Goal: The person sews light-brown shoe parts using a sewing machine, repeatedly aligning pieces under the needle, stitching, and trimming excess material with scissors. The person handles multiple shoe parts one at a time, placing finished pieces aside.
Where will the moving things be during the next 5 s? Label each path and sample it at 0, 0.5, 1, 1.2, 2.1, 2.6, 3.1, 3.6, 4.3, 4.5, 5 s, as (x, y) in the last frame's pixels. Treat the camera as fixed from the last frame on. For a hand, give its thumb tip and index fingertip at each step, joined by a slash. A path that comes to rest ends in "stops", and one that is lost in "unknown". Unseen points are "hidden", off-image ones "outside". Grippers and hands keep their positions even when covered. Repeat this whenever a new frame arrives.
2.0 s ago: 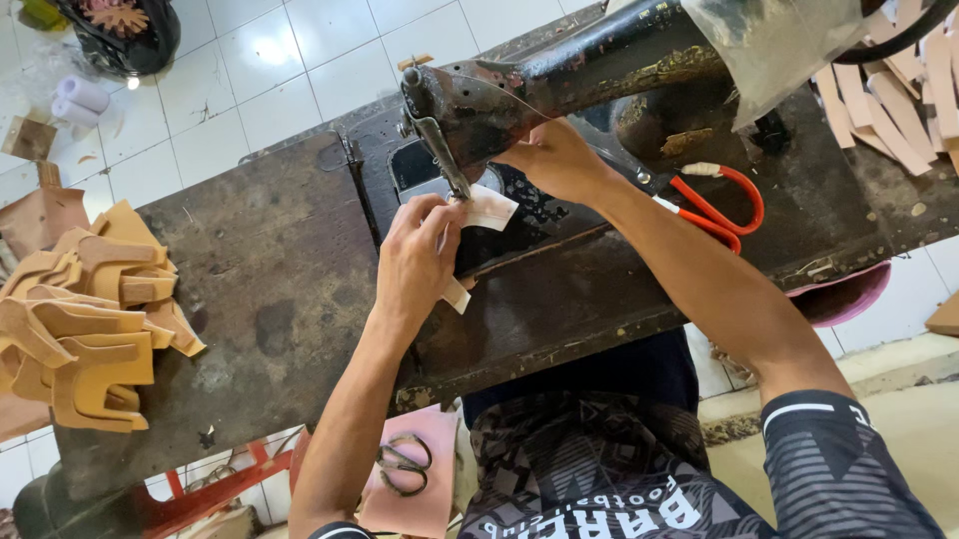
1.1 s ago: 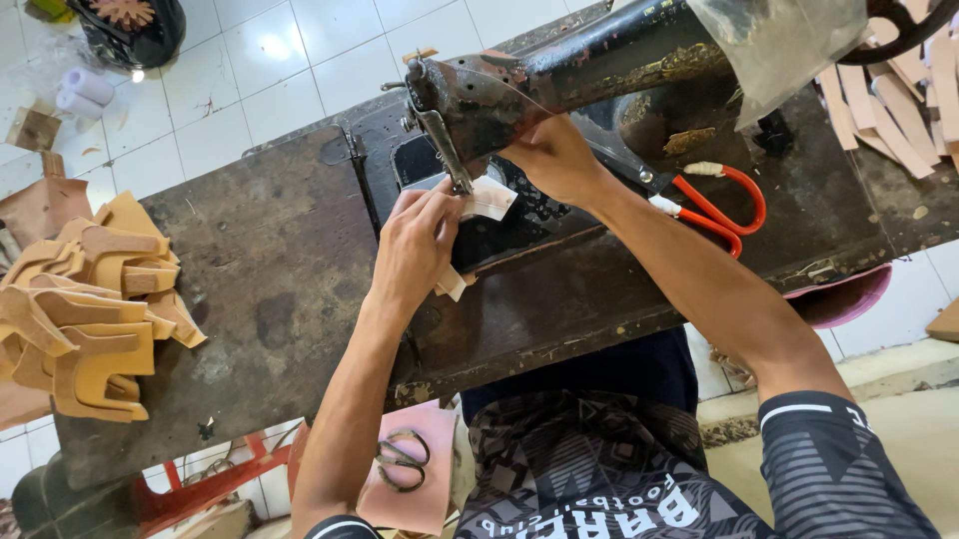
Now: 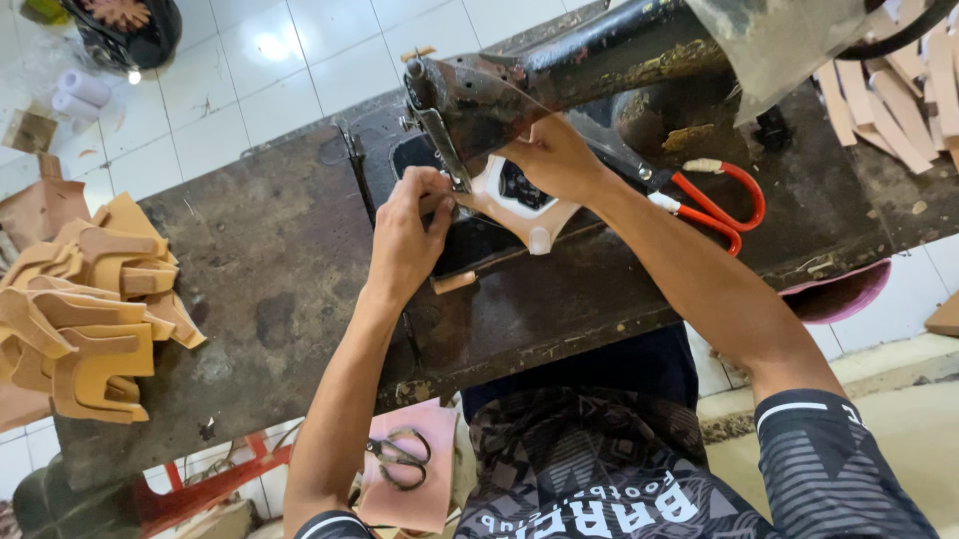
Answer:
light-brown shoe part: (518, 219) (521, 209) (520, 207) (468, 187) (469, 207) (464, 200) (466, 199) (464, 196) (394, 152) (385, 161) (359, 247)
left hand: (447, 198)/(440, 180) (442, 201)/(441, 182) (446, 203)/(441, 186) (471, 213)/(455, 210) (473, 214)/(449, 182) (470, 224)/(449, 175) (462, 214)/(445, 174) (461, 204)/(453, 174) (458, 207)/(450, 183) (458, 212)/(450, 188) (465, 229)/(454, 204)
right hand: (491, 150)/(494, 157) (487, 145)/(482, 146) (486, 145)/(486, 154) (480, 138)/(469, 133) (504, 212)/(487, 200) (503, 212)/(487, 199) (503, 208)/(488, 197) (501, 211)/(486, 198) (484, 141)/(497, 151) (486, 147)/(487, 151) (490, 151)/(491, 163)

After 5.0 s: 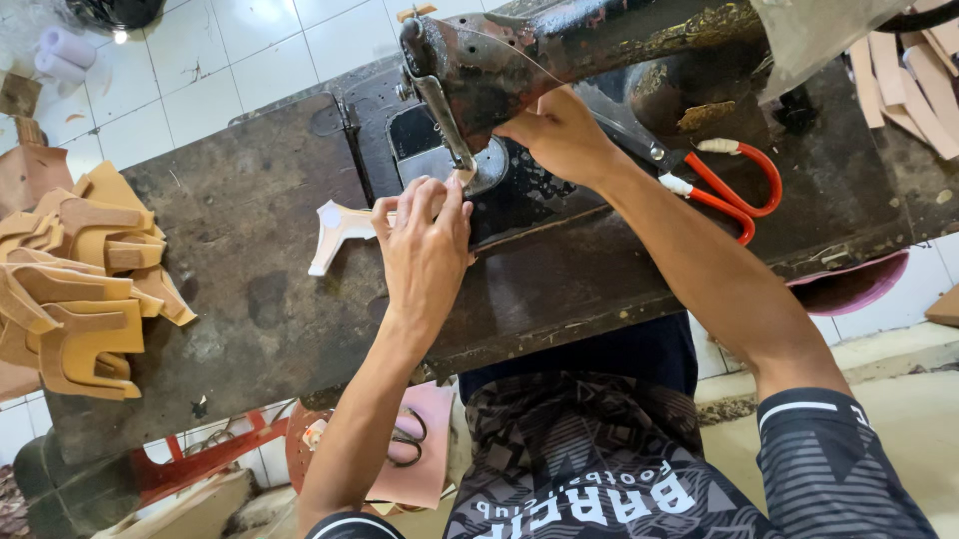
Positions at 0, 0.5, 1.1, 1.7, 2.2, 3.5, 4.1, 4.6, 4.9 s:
light-brown shoe part: (354, 225) (354, 227) (478, 259) (489, 242) (486, 218) (465, 189) (453, 180) (389, 136) (385, 129)
left hand: (465, 208)/(454, 181) (440, 214)/(455, 179) (477, 223)/(469, 189) (480, 222)/(469, 188) (477, 210)/(452, 168) (488, 203)/(446, 170) (465, 193)/(436, 159) (457, 177)/(437, 157) (459, 175)/(441, 145)
right hand: (493, 125)/(495, 138) (495, 123)/(495, 134) (488, 123)/(482, 128) (507, 183)/(491, 172) (511, 193)/(486, 178) (513, 185)/(483, 174) (513, 185)/(487, 173) (711, 60)/(712, 15) unknown

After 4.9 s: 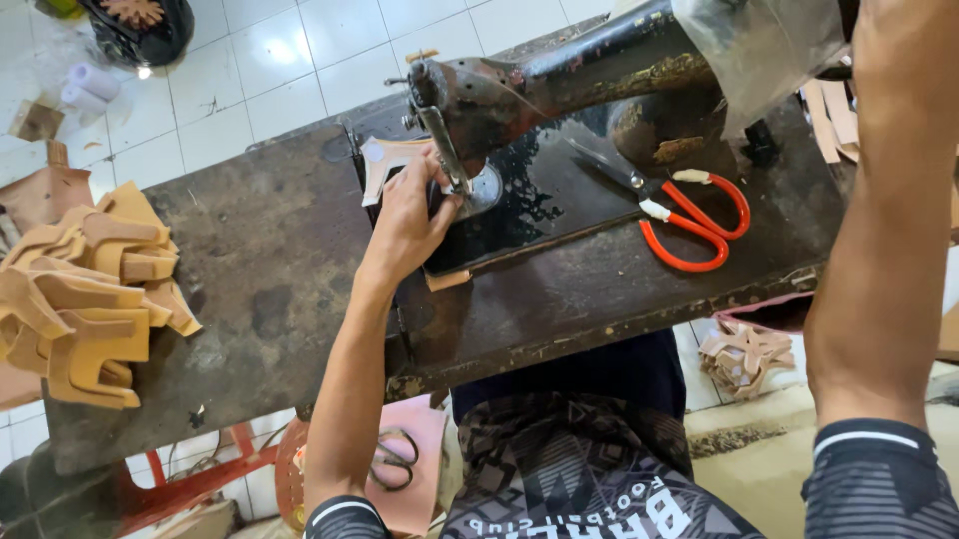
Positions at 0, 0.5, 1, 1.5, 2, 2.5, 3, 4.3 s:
light-brown shoe part: hidden hidden hidden (21, 273) (539, 269) (548, 293) (477, 248) (496, 333)
left hand: (456, 199)/(440, 171) (323, 244)/(303, 233) (7, 281)/outside outside (500, 242)/(498, 230) (491, 266)/(513, 257) (407, 273)/(423, 246) (476, 279)/(476, 283)

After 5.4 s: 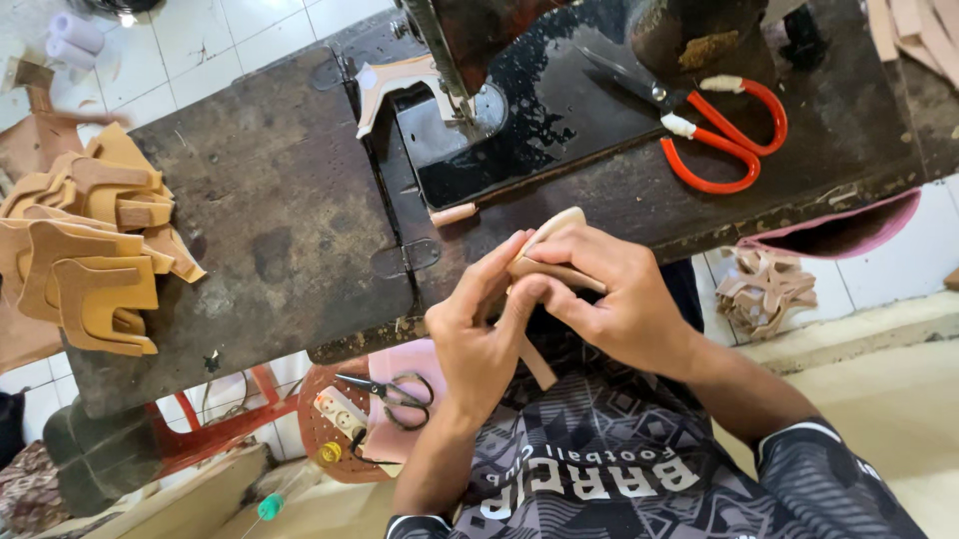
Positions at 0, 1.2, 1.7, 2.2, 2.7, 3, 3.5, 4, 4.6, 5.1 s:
light-brown shoe part: (396, 76) (396, 76) (396, 76) (396, 76) (396, 76) (396, 76) (396, 76) (396, 76) (372, 48) hidden
light-brown shoe part: (542, 264) (523, 240) (555, 214) (538, 184) (526, 176) (522, 164) (520, 158) (518, 142) (506, 125) (506, 125)
red-handled scissors: (694, 112) (694, 112) (694, 112) (694, 112) (694, 112) (694, 112) (694, 112) (694, 112) (663, 116) (566, 119)
left hand: (528, 283)/(513, 243) (485, 232)/(487, 225) (484, 226)/(476, 205) (490, 199)/(490, 180) (484, 186)/(482, 170) (478, 176)/(475, 159) (476, 167)/(474, 153) (471, 160)/(468, 143) (425, 94)/(418, 75) (443, 49)/(422, 20)
right hand: (545, 283)/(538, 265) (535, 205)/(536, 201) (522, 178)/(537, 161) (508, 159)/(500, 134) (503, 119)/(499, 102) (479, 54)/outside (503, 69)/(501, 58) (548, 71)/(540, 59) (648, 151)/(662, 93) (542, 151)/(592, 116)

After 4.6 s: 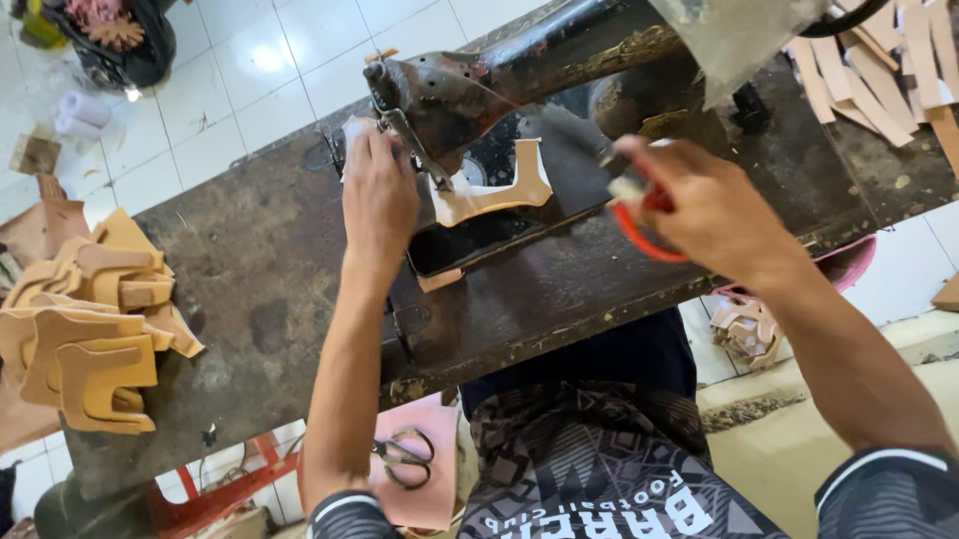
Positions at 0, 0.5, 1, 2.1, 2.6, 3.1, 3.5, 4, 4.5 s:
light-brown shoe part: (360, 132) hidden hidden outside (800, 381) (827, 348) hidden hidden hidden
light-brown shoe part: (491, 198) (491, 198) (491, 198) (491, 198) (491, 198) (491, 198) (491, 198) (502, 175) (498, 167)
red-handled scissors: (629, 183) (540, 188) (544, 185) (656, 176) stops
left hand: (411, 166)/(403, 150) (425, 126)/(404, 103) (411, 122)/(395, 94) (546, 242)/(547, 223) (511, 234)/(509, 225) (544, 240)/(539, 234) (483, 237)/(480, 224) (466, 211)/(462, 178) (465, 208)/(465, 176)
right hand: (619, 214)/(628, 159) (521, 217)/(566, 181) (530, 218)/(568, 184) (912, 295)/(915, 294) (787, 365)/(783, 368) (840, 358)/(827, 361) (667, 275)/(676, 263) (533, 212)/(538, 151) (491, 197)/(495, 160)

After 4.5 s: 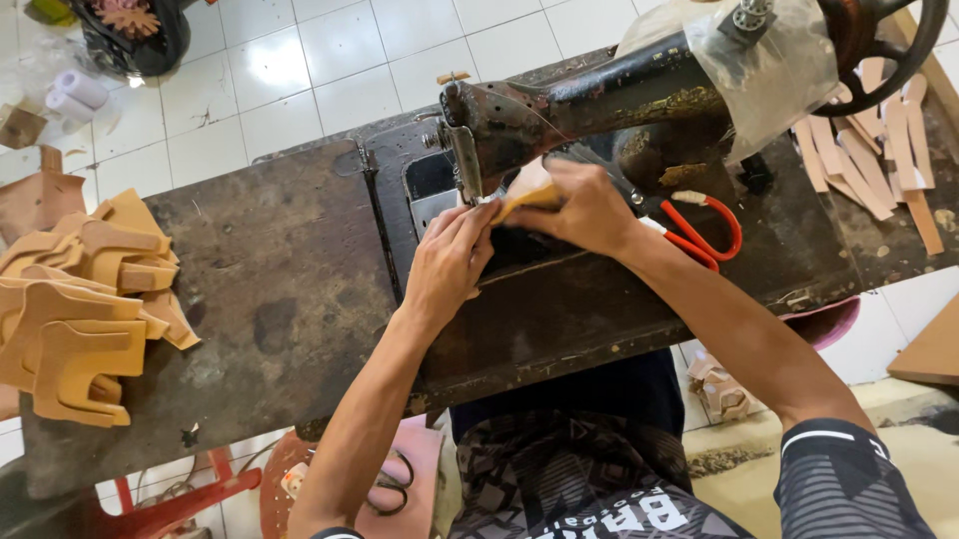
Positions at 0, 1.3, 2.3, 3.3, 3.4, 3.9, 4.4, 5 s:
light-brown shoe part: (524, 195) (528, 205) (509, 223) (512, 231) (509, 234) (497, 236) stops
left hand: (487, 230)/(492, 200) (514, 227)/(508, 188) (513, 251)/(514, 224) (499, 256)/(500, 228) (494, 257)/(498, 230) (480, 254)/(485, 230) (479, 270)/(488, 236) (496, 274)/(489, 250)
right hand: (513, 222)/(521, 188) (515, 227)/(517, 208) (542, 217)/(529, 183) (543, 252)/(548, 243) (541, 256)/(542, 244) (529, 263)/(526, 251) (526, 265)/(519, 253) (531, 270)/(527, 258)

